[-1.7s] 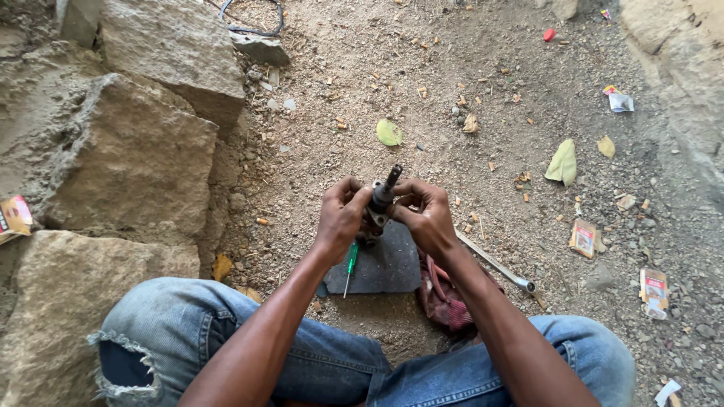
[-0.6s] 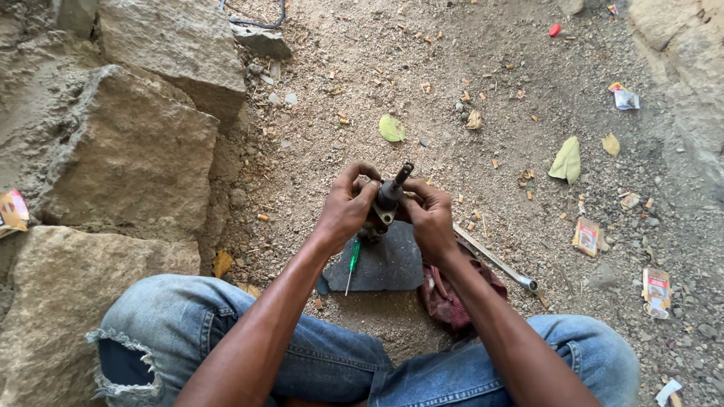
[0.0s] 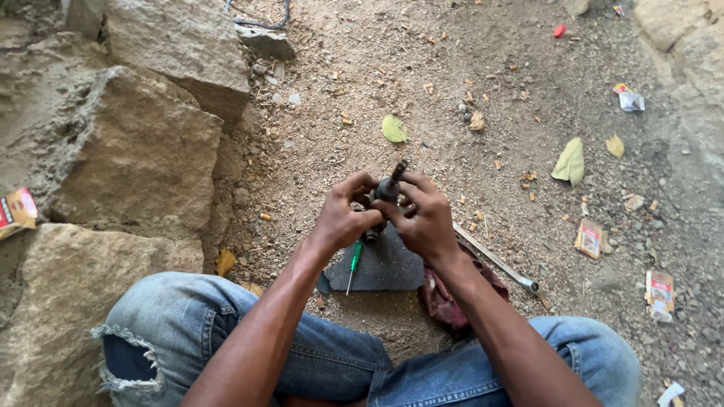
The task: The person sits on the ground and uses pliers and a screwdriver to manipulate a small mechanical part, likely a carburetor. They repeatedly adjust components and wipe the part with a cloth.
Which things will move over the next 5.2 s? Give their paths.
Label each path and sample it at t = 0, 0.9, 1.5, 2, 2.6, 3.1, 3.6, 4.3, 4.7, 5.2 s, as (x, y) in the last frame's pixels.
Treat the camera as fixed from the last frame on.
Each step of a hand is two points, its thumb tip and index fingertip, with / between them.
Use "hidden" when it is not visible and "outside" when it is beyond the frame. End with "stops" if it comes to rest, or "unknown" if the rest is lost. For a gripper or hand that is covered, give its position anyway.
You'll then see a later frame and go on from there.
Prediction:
metal master cylinder with push rod: (382, 203) (353, 213) (359, 228) (343, 255) (367, 221) (362, 223) (345, 216) (357, 220) stops
maroon cloth rag: (448, 296) (445, 291) (463, 263) (396, 223) (408, 250) (432, 247) (406, 219) (414, 245) (421, 252) (438, 243)
left hand: (376, 213)/(381, 190) (376, 199)/(369, 200) (385, 227)/(376, 226) (386, 256)/(380, 255) (365, 237)/(359, 237) (371, 220)/(368, 229) (350, 223)/(348, 216) (397, 234)/(366, 228) (382, 229)/(375, 222) (391, 245)/(373, 224)
right hand: (377, 207)/(386, 192) (453, 288)/(458, 282) (484, 218)/(483, 219) (397, 242)/(377, 216) (387, 215)/(413, 232) (459, 198)/(452, 198) (405, 235)/(397, 202) (412, 220)/(414, 224) (416, 220)/(420, 230) (461, 196)/(466, 198)

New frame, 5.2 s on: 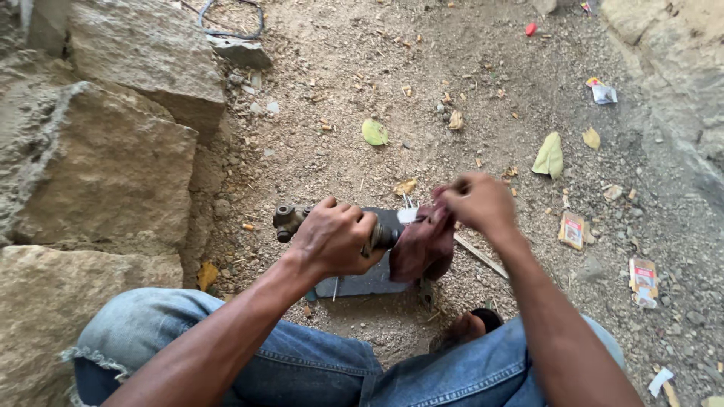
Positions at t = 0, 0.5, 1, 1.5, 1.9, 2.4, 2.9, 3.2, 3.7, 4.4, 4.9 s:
metal master cylinder with push rod: (343, 230) (344, 229) (354, 245) (364, 246) (367, 250) (367, 261) (358, 243) (355, 247) (354, 252) (353, 291) (345, 252)
maroon cloth rag: (423, 243) (464, 205) (387, 239) (392, 235) (398, 233) (406, 236) (411, 229) (416, 235) (406, 247) (412, 279) (421, 257)
left hand: (377, 248)/(358, 228) (365, 197)/(368, 201) (371, 205)/(368, 206) (376, 225)/(385, 206) (375, 228)/(386, 223) (365, 233)/(396, 244) (360, 208)/(372, 214) (356, 207)/(370, 215) (360, 207)/(370, 218) (391, 260)/(393, 267) (383, 238)/(376, 232)
right hand: (445, 196)/(450, 197) (501, 158)/(474, 149) (400, 203)/(385, 188) (396, 220)/(389, 191) (401, 229)/(387, 196) (409, 236)/(387, 210) (421, 200)/(408, 185) (431, 211)/(419, 202) (414, 221)/(408, 213) (385, 232)/(386, 225) (432, 214)/(417, 207)

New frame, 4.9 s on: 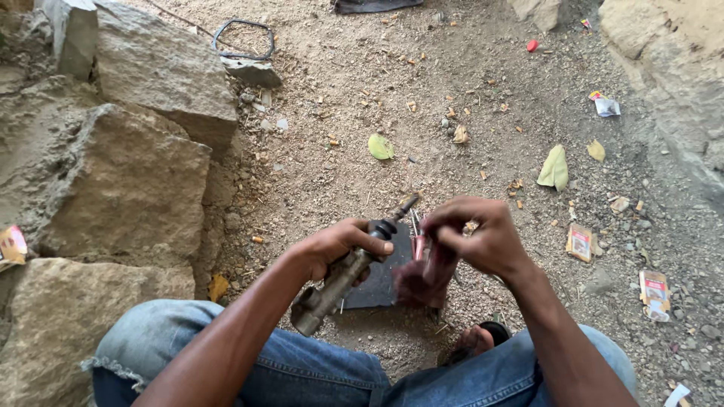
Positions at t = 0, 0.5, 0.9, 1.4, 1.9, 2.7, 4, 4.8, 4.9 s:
metal master cylinder with push rod: (352, 265) (351, 286) (340, 322) (386, 249) (377, 242) (340, 259) (337, 251) stops
maroon cloth rag: (428, 269) (410, 293) (421, 296) (422, 258) (412, 268) (422, 261) (426, 230) (389, 256) (391, 265)
left hand: (389, 251)/(383, 245) (398, 284)/(398, 263) (413, 303)/(383, 232) (383, 268)/(373, 196) (381, 252)/(378, 257) (370, 262)/(370, 255) (370, 256)/(363, 250) (365, 259)/(361, 259) (362, 259)/(359, 260)
right hand: (438, 227)/(423, 220) (392, 239)/(390, 228) (389, 232)/(394, 235) (433, 194)/(427, 190) (407, 237)/(407, 226) (445, 190)/(454, 194) (459, 180)/(450, 184) (387, 245)/(403, 254) (389, 233)/(402, 256)

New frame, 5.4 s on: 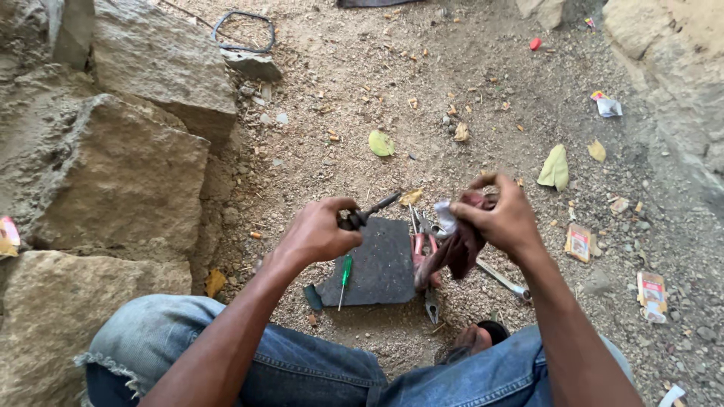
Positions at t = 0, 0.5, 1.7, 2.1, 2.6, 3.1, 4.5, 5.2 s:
metal master cylinder with push rod: (343, 224) (353, 276) (349, 274) (354, 260) (342, 221) (368, 206) (319, 205) (334, 205)
maroon cloth rag: (458, 237) (396, 231) (407, 268) (448, 214) (382, 239) (375, 252) (480, 271) (480, 271)
small dark teal sandpaper piece: (313, 297) (313, 297) (313, 297) (313, 297) (313, 297) (313, 297) hidden (408, 215)
left hand: (352, 237)/(358, 222) (392, 248)/(394, 249) (387, 270)/(386, 264) (382, 233)/(380, 237) (312, 173)/(326, 184) (343, 170)/(357, 169) (275, 155)/(300, 168) (321, 165)/(329, 172)
right hand: (453, 203)/(471, 189) (388, 226)/(383, 207) (395, 228)/(396, 220) (467, 164)/(466, 158) (360, 273)/(367, 224) (403, 250)/(388, 212) (311, 314)/(322, 295) (416, 224)/(408, 210)

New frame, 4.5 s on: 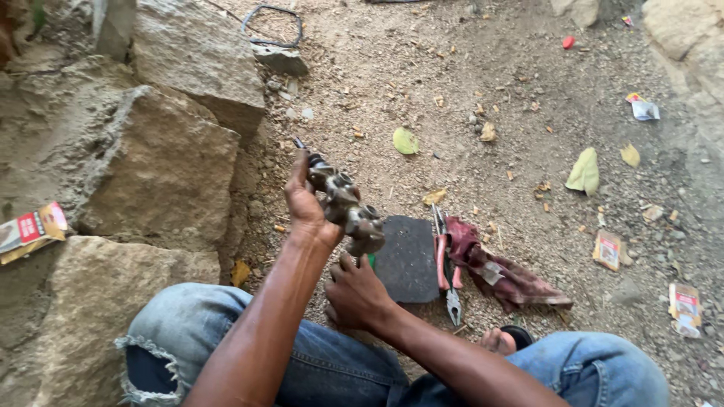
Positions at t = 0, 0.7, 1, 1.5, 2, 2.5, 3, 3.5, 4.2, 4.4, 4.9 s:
metal master cylinder with push rod: (342, 201) (357, 202) (369, 202) (406, 234) (419, 213) (392, 203) (383, 232) stops
small dark teal sandpaper piece: hidden (431, 215) (416, 219) (426, 218) (448, 206) (443, 191) (407, 210) (411, 206) (410, 210) (412, 209) hidden
left hand: (300, 150)/(324, 164) (346, 161)/(352, 168) (357, 172)/(360, 175) (391, 203)/(420, 219) (431, 245)/(411, 198) (408, 215)/(397, 211) (414, 223)/(393, 234) (413, 229)/(392, 232) (417, 239)/(401, 231) (417, 240)/(400, 234) (417, 237)/(395, 238)
right hand: (329, 309)/(339, 290) (439, 224)/(431, 209) (418, 229)/(415, 220) (435, 225)/(420, 211) (446, 203)/(437, 191) (440, 199)/(434, 184) (414, 222)/(405, 207) (415, 221)/(408, 208) (416, 224)/(411, 211) (423, 225)/(418, 213) (414, 229)/(409, 222)

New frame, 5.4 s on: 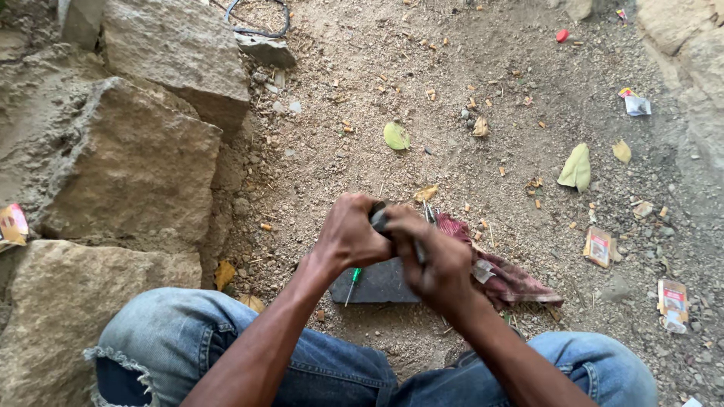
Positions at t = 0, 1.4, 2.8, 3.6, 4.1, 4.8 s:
metal master cylinder with push rod: (373, 224) (372, 237) stops
left hand: (408, 234)/(384, 232) (403, 258)/(388, 243) (406, 258)/(390, 242) (406, 258)/(391, 242) (408, 259)/(391, 248) (407, 253)/(387, 242)
right hand: (397, 230)/(396, 218) (413, 229)/(408, 228) (422, 221)/(413, 221) (412, 226)/(406, 225) (407, 229)/(404, 233) (412, 218)/(404, 221)

